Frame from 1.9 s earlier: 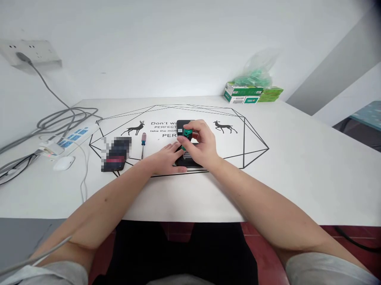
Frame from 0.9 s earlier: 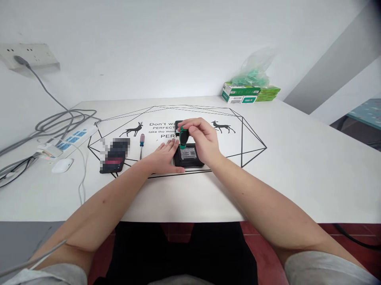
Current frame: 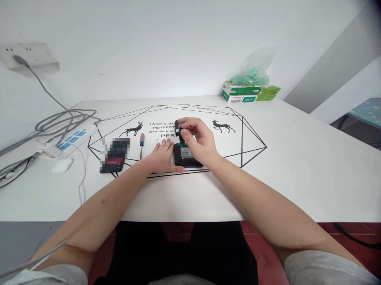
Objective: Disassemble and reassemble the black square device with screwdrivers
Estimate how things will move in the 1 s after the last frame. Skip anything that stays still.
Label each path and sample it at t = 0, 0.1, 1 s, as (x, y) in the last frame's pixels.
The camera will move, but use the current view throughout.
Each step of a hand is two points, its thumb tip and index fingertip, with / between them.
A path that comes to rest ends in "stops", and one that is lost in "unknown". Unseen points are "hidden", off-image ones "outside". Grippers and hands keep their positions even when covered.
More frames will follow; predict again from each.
left hand: (185, 169)/(174, 141) (183, 166)/(175, 142) (174, 150)/(176, 142)
right hand: (181, 131)/(181, 129) (175, 136)/(184, 129) (175, 136)/(184, 129)

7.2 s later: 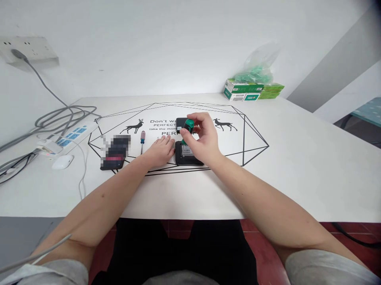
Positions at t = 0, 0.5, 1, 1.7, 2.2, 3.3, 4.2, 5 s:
green and black screwdriver: (188, 130) (194, 124) (194, 125) (199, 122) (201, 121) (200, 126) stops
left hand: (173, 149)/(175, 140) (183, 153)/(183, 151) (167, 140)/(168, 144) (184, 169)/(186, 144) (183, 168)/(185, 143) (184, 169)/(178, 138) stops
right hand: (182, 130)/(185, 118) (189, 121)/(197, 111) (189, 121)/(196, 111) (194, 119)/(198, 110) (196, 120)/(200, 111) (200, 117)/(197, 114) (199, 113)/(201, 112) (204, 112)/(199, 113)

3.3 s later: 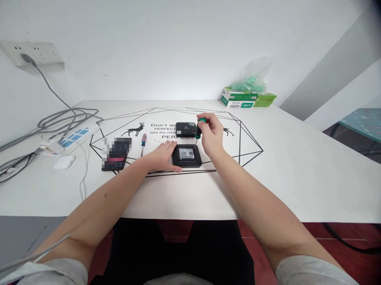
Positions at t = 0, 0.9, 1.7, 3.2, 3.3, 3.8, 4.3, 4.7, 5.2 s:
green and black screwdriver: (199, 131) (200, 129) (200, 129) hidden (201, 128) (200, 129) (200, 128) (201, 127) (205, 124)
left hand: (183, 171)/(177, 142) (183, 171)/(178, 140) (183, 172)/(176, 142) (183, 172)/(175, 142) (183, 172)/(174, 142) (183, 171)/(175, 142) (183, 172)/(175, 142) (183, 172)/(175, 142) (183, 161)/(176, 139)

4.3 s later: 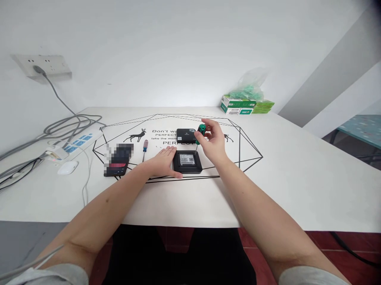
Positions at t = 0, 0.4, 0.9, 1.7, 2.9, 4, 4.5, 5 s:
green and black screwdriver: (200, 135) (201, 134) (205, 131) (206, 133) (216, 149) stops
small red and blue screwdriver: (145, 149) (145, 149) (145, 149) hidden (158, 138) (156, 136) stops
black device cover with label: (188, 161) (188, 161) (188, 161) (188, 161) (186, 161) (175, 156) stops
black square device case: (188, 165) (188, 165) (188, 165) (188, 165) (185, 165) (174, 161) stops
left hand: (183, 178)/(176, 148) (184, 178)/(176, 148) (184, 167)/(177, 145) (159, 146)/(162, 149) (156, 132)/(150, 124) (155, 132)/(151, 121) stops
right hand: (196, 133)/(200, 122) (198, 132)/(203, 121) (201, 127)/(208, 120) (206, 125)/(214, 124) (188, 177)/(179, 152) (175, 170)/(172, 147) stops

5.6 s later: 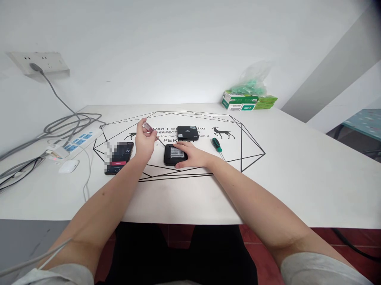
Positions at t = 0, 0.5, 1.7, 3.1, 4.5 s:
small red and blue screwdriver: (154, 135) (153, 140) (155, 140) (162, 147) (154, 151)
black device cover with label: (177, 154) (182, 154) (182, 155) (185, 159) (182, 159)
black square device case: (176, 158) (181, 159) (181, 159) stops
left hand: (156, 132)/(147, 119) (157, 137)/(145, 130) (156, 137)/(145, 128) (167, 142)/(157, 134) (154, 143)/(152, 139)
right hand: (175, 168)/(172, 145) (184, 168)/(176, 146) (184, 169)/(175, 147) (188, 174)/(175, 149) (179, 172)/(170, 153)

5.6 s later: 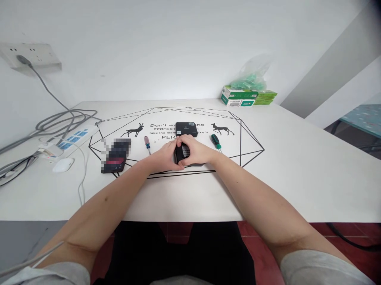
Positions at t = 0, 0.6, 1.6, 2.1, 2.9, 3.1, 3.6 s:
black device cover with label: (183, 153) (192, 150) (180, 171) stops
black square device case: (180, 156) (182, 154) (179, 149) (181, 152) (180, 152) (181, 150) (179, 147)
green circuit board: hidden (179, 149) (179, 149) (179, 150) (181, 147) (184, 141) (209, 138)
left hand: (183, 168)/(184, 142) (181, 162)/(177, 143) (174, 157)/(173, 148) (174, 154)/(172, 135) (174, 148)/(176, 142) (170, 142)/(178, 139) (175, 152)/(172, 150)
right hand: (182, 164)/(179, 148) (195, 142)/(180, 133) (193, 186)/(178, 160) (178, 148)/(173, 148) (174, 144)/(175, 145) (190, 127)/(195, 133) (207, 132)/(210, 129)

